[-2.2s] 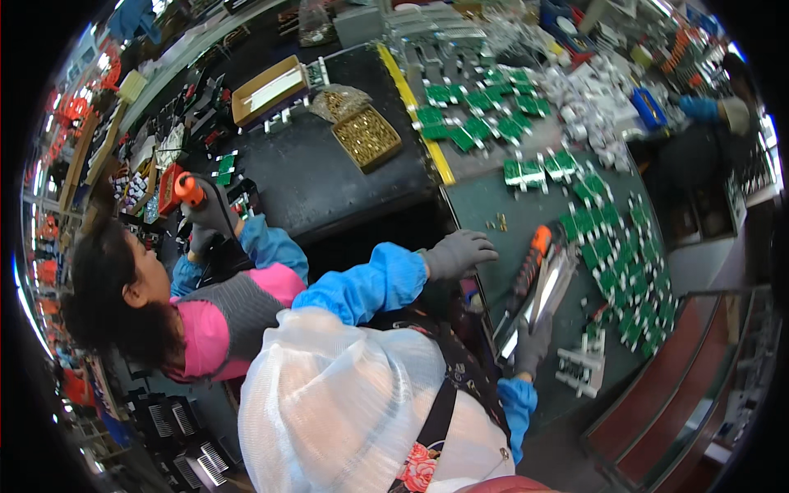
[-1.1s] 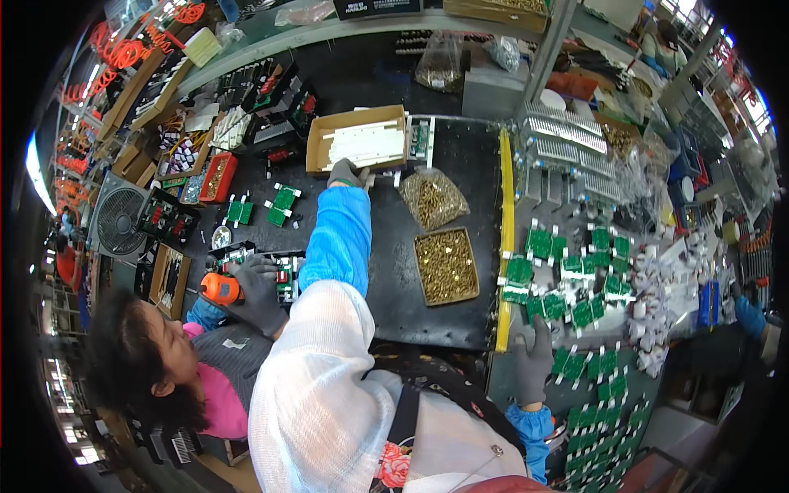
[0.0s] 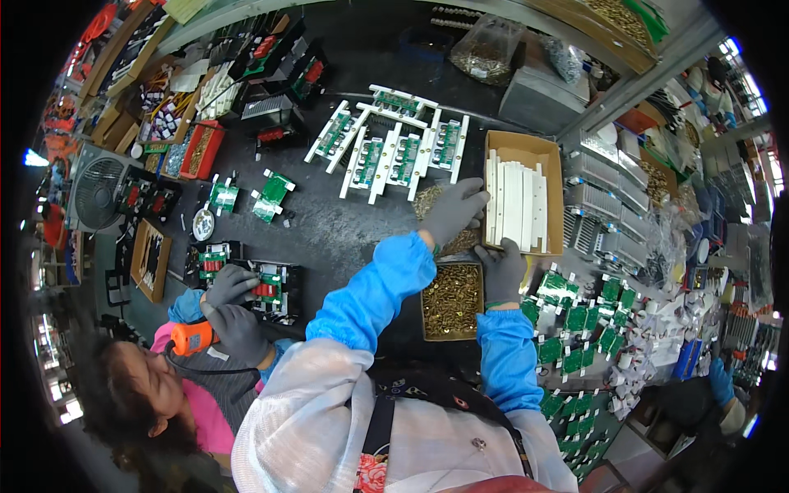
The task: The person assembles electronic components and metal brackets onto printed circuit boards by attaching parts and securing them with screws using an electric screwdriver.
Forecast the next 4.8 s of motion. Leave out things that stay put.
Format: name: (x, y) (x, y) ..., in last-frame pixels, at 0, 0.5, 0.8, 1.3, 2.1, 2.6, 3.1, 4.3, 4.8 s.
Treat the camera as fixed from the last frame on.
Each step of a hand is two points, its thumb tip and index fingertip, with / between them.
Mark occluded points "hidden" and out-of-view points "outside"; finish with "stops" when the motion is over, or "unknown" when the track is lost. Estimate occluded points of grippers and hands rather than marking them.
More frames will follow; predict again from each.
cardboard box of white strips: (523, 192) (517, 171) stops
heat sink module with circuit board: (366, 164) (366, 164) (365, 163) (352, 195) (376, 251) (508, 384) (475, 480) outside outside
heat sink module with circuit board: (404, 160) (404, 160) (404, 160) (408, 160) (480, 306) (498, 492) outside outside outside
left hand: (487, 196)/(486, 193) (345, 191)/(358, 186) (336, 189)/(349, 182) (343, 203)/(316, 191) (403, 265)/(357, 219) (495, 365)/(508, 337) (488, 447)/(481, 469) (470, 478)/outside outside/(447, 486)
right hand: (505, 240)/(500, 237) (497, 225)/(490, 221) (444, 226)/(444, 218) (409, 195)/(414, 207) (524, 314)/(516, 325) outside outside outside outside

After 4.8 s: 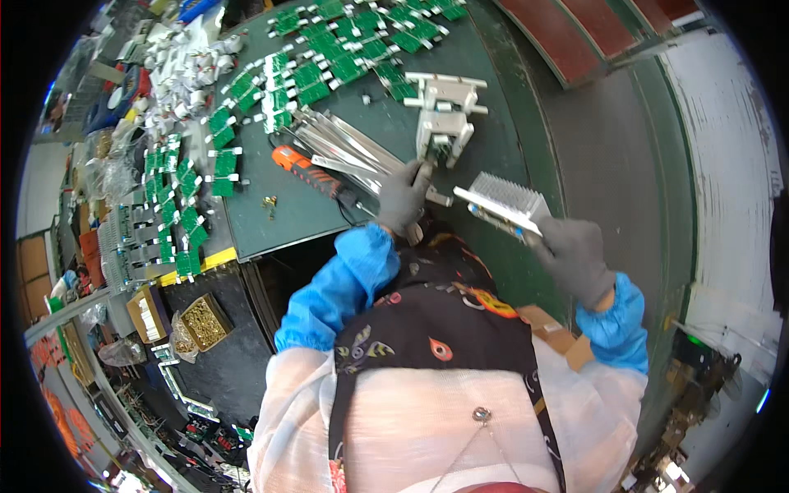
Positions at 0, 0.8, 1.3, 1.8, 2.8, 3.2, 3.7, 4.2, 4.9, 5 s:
heat sink module with circuit board: (503, 207) (470, 210) (447, 201) (443, 175) (435, 168) (438, 169) (449, 163) (431, 174) stops
bundle of metal strips: (355, 153) (320, 166) (318, 158) stops
left hand: (431, 168)/(430, 173) (372, 193)/(371, 188) (431, 235)/(426, 179) (432, 190)/(424, 137) (423, 198)/(436, 187) (444, 196)/(456, 190) (475, 204)/(473, 191) (234, 283)/(228, 281) (170, 342)/(170, 367) (169, 341)/(169, 368)
right hand: (529, 237)/(544, 234) (500, 229)/(515, 224) (496, 208)/(484, 205) (453, 196)/(456, 185) (449, 189)/(462, 142) (455, 182)/(452, 145) (461, 176)/(477, 140) (393, 174)/(384, 141) (263, 259)/(247, 230) (258, 260)/(245, 230)

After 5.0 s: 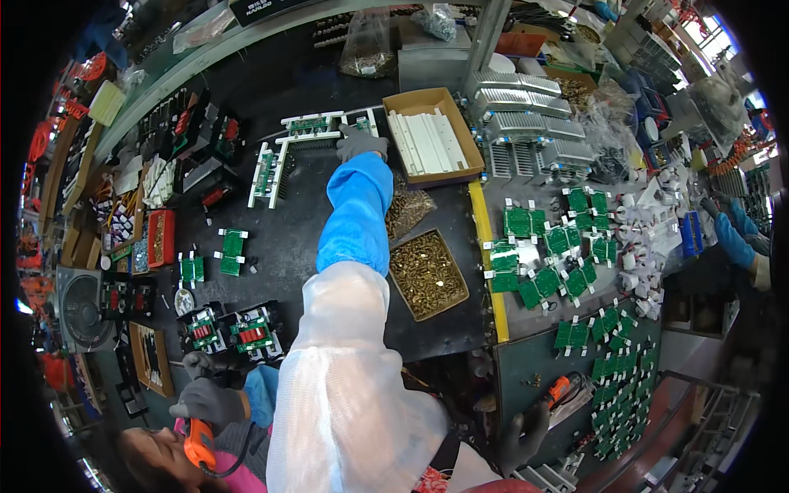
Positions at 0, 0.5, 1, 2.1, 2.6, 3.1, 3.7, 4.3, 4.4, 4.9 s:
heat sink module with circuit board: (360, 124) (388, 135) (589, 358) outside outside outside outside outside outside (593, 481)
heat sink module with circuit board: (572, 470) (572, 470) (572, 470) (572, 470) (569, 479) (567, 484) outside outside outside outside
left hand: (383, 145)/(340, 125) (417, 157)/(368, 122) (584, 366)/(591, 332) (572, 449)/(577, 452) (567, 467)/(571, 464) (564, 474)/(564, 467) (584, 471)/(584, 467) (589, 471)/(589, 469) (589, 470)/(589, 469) (596, 480)/(593, 470)
right hand: (519, 421)/(542, 407) (514, 395)/(536, 373) (540, 447)/(569, 443) outside outside outside outside outside outside (580, 477)/(591, 472)

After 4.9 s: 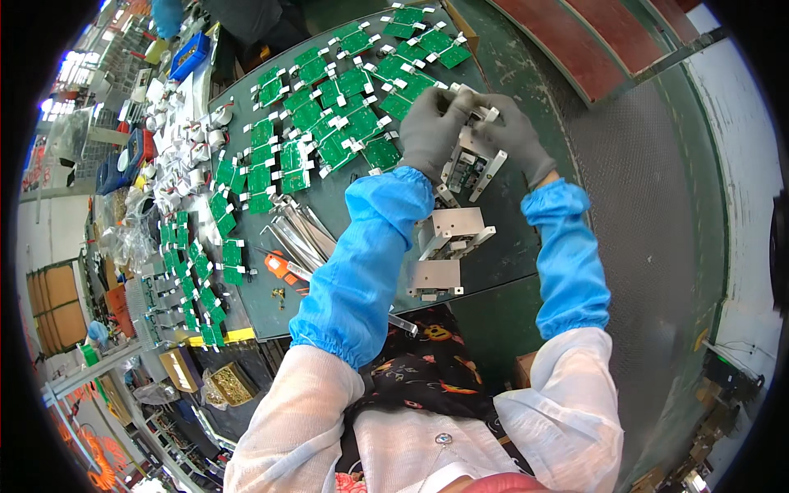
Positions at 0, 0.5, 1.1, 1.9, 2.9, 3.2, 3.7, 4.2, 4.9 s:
heat sink module with circuit board: (435, 277) (435, 277) (435, 277) (435, 277) (435, 277) (435, 277) (444, 291) (459, 280) (462, 282)
heat sink module with circuit board: (472, 108) (461, 117) (418, 105) (425, 117) (463, 116) (444, 135) (439, 122) stops
heat sink module with circuit board: (472, 166) (444, 170) (444, 170) (449, 159) (453, 161) (451, 163) (453, 157) (454, 148) (442, 145)
heat sink module with circuit board: (441, 197) (418, 173) (455, 197) (448, 192) stops
left hand: (470, 98)/(456, 108) (422, 189)/(408, 169) (441, 229)/(454, 227) (444, 144)/(445, 138) (449, 163)/(455, 152) (447, 166)/(453, 155) (443, 156)/(447, 148) (437, 140)/(442, 133) (454, 231)/(450, 217)
right hand: (480, 126)/(473, 101) (473, 123)/(474, 103) (440, 104)/(436, 93) (459, 116)/(451, 100) (502, 123)/(495, 114) (493, 150)/(491, 139) (456, 306)/(475, 269) (475, 275)/(486, 263) (479, 281)/(490, 267)

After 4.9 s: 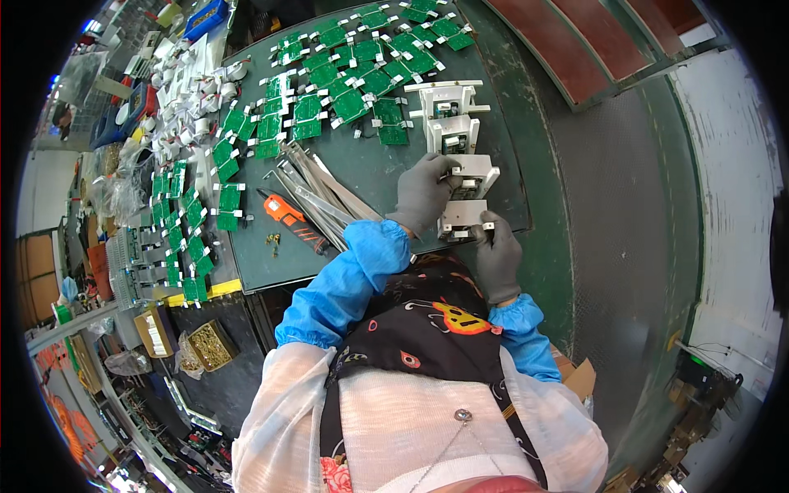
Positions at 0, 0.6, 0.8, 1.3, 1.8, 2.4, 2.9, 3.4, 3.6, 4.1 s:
heat sink module with circuit board: (470, 176) (459, 175) (452, 177) stops
orange electric screwdriver: (293, 222) (293, 222) (293, 222) (293, 222) (288, 217) (289, 461) (518, 485) (655, 427) (631, 434) (644, 358)
handful of brass screws: (274, 242) (274, 242) (274, 242) (274, 242) (262, 248) (248, 255) (279, 245) hidden hidden hidden
left hand: (456, 177)/(453, 164) (450, 188)/(444, 170) (418, 201)/(404, 180) (289, 245)/(269, 242) (298, 222)/(292, 221) (242, 243)/(247, 246) (287, 240)/(282, 234) (270, 235)/(281, 232) (320, 239)/(338, 230) (441, 239)/(469, 243)
right hand: (477, 223)/(487, 212) (479, 220)/(495, 202) (481, 226)/(501, 202) (341, 243)/(329, 218) (318, 236)/(307, 204) (342, 469)/(379, 479) (558, 463)/(600, 468) (678, 443)/(690, 430) (669, 436)/(703, 408) (653, 352)/(711, 259)

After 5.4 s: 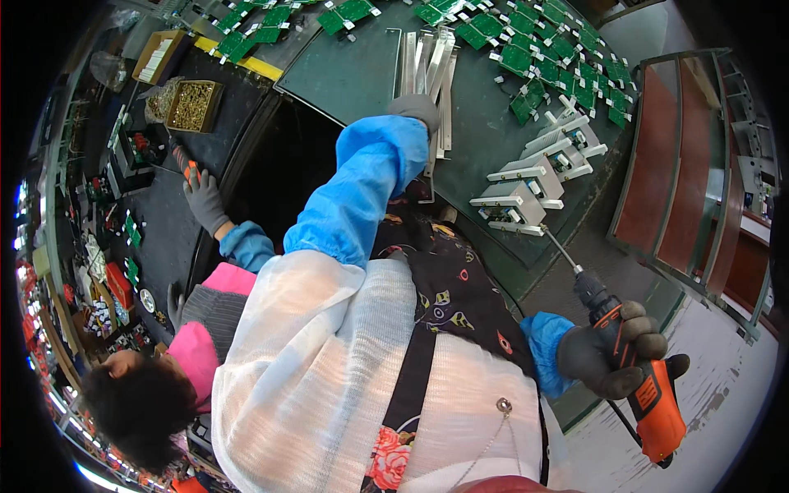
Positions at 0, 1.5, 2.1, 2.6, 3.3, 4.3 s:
orange electric screwdriver: (635, 364) (658, 290) (643, 256) (637, 248) (657, 226) (678, 287)
flat metal strip bracket: (422, 105) (481, 169) (485, 173) (486, 170) (501, 132) (522, 121)
left hand: (426, 118)/(419, 117) (478, 167)/(452, 143) (479, 167)/(454, 143) (482, 166)/(457, 144) (510, 132)/(511, 136) (540, 151)/(545, 174)
right hand: (636, 385)/(683, 357) (634, 271)/(658, 246) (605, 224)/(632, 207) (592, 218)/(636, 188) (626, 212)/(649, 177) (669, 286)/(670, 268)

